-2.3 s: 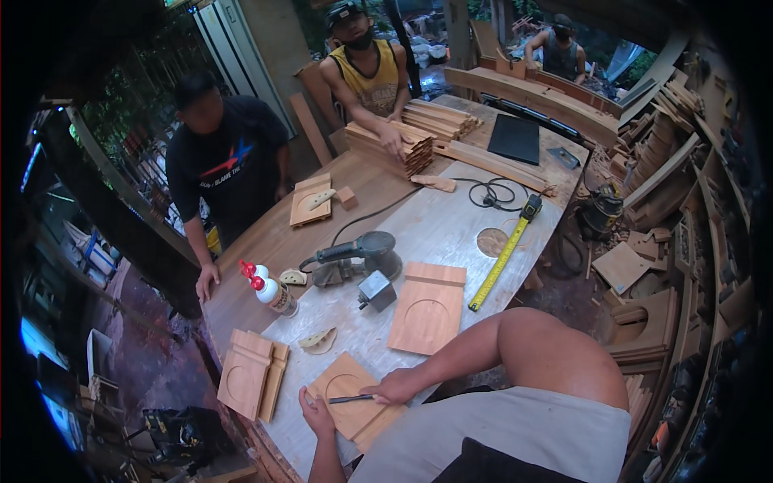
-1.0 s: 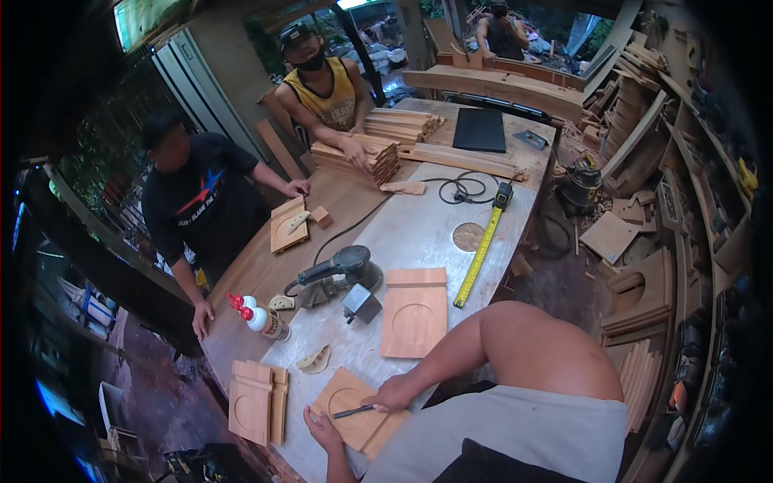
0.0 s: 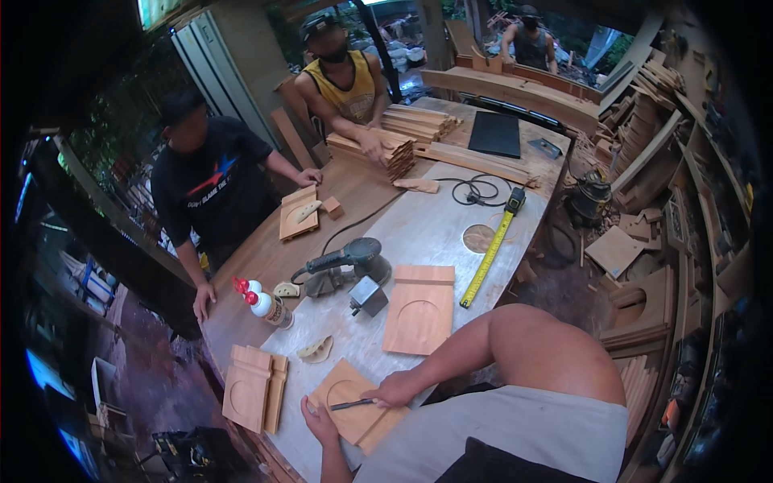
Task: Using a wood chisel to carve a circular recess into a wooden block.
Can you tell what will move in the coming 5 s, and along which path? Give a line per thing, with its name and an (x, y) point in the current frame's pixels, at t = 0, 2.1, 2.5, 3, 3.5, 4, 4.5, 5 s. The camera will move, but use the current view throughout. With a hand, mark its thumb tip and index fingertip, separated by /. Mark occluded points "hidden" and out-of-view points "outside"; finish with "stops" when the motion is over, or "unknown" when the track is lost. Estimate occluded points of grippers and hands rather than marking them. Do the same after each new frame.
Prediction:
wooden block with circular recess: (356, 406) (363, 406) (366, 403) stops
wood chisel: (364, 402) (366, 401) (369, 399) (374, 397) (370, 395) (369, 392) (372, 389) (375, 388)
left hand: (318, 403)/(303, 393) (322, 404)/(306, 395) (322, 401)/(306, 395) (321, 399)/(313, 397) stops
right hand: (381, 405)/(363, 395) (384, 404)/(366, 393) (387, 399)/(369, 390) (392, 395)/(375, 390) (389, 392)/(373, 389) (387, 389)/(371, 386) stops

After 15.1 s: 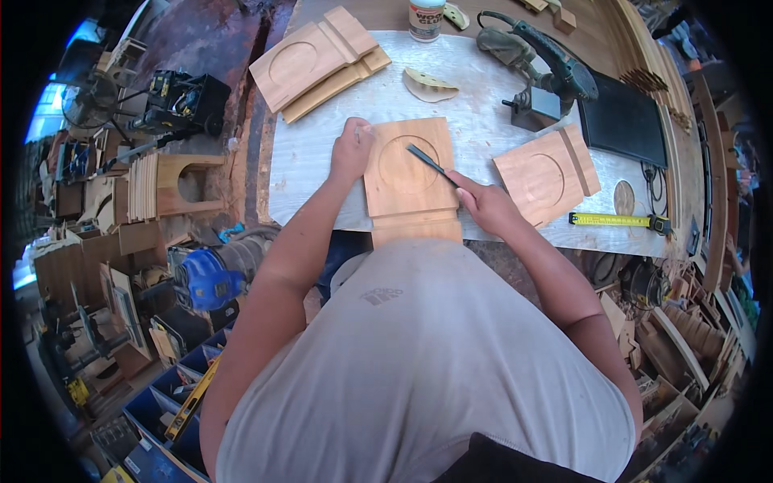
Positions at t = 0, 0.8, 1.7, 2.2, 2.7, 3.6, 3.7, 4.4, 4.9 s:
wooden block with circular recess: (411, 181) (410, 180) (422, 188) (424, 189) (425, 190) (426, 190) (425, 189) (400, 171) (419, 164)
wood chisel: (443, 173) (443, 175) (431, 199) (427, 196) (429, 196) (439, 193) (436, 192) (447, 200) (435, 215)
left hand: (371, 128)/(366, 126) (366, 128)/(362, 126) (373, 157)/(368, 141) (376, 155)/(374, 133) (374, 155)/(374, 134) (377, 158)/(376, 136) (376, 159)/(375, 137) (354, 185)/(328, 170) (363, 158)/(361, 147)
right hand: (460, 191)/(450, 169) (460, 190)/(452, 168) (453, 212)/(442, 191) (451, 212)/(438, 194) (455, 211)/(439, 193) (464, 209)/(449, 191) (462, 209)/(447, 190) (468, 222)/(467, 206) (456, 234)/(444, 212)

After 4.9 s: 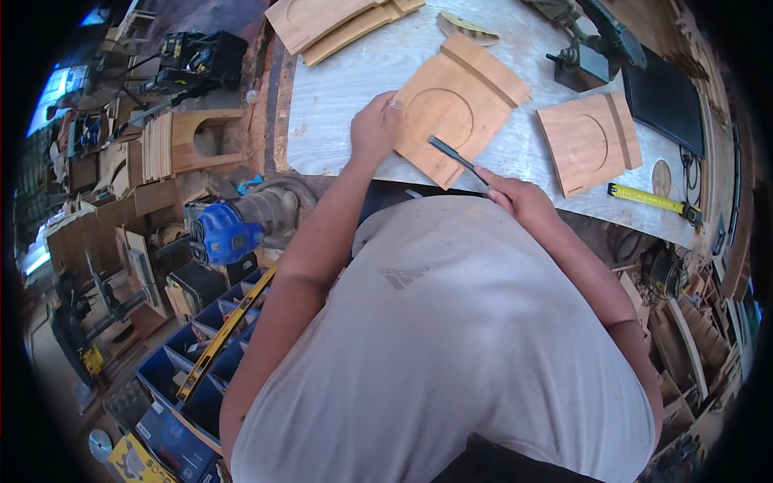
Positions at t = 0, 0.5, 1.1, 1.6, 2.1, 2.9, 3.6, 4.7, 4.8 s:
wooden block with circular recess: (454, 112) (457, 112) (457, 111) (457, 112) (458, 112) (458, 112) (453, 113) (402, 7) outside
wood chisel: (470, 167) (465, 164) (465, 165) (458, 162) (462, 165) (459, 162) (451, 151) (456, 56) (450, 48)
left hand: (392, 102)/(389, 91) (393, 108)/(397, 91) (393, 109)/(398, 92) (393, 110)/(399, 93) (392, 110)/(398, 92) (391, 113)/(398, 94) (390, 113)/(394, 95) (337, 35)/(333, 54) (345, 25)/(350, 41)
right hand: (491, 190)/(479, 165) (486, 187)/(474, 164) (485, 189)/(476, 169) (478, 183)/(467, 163) (481, 186)/(471, 166) (479, 181)/(468, 163) (474, 175)/(462, 154) (476, 91)/(468, 58) (466, 81)/(460, 49)

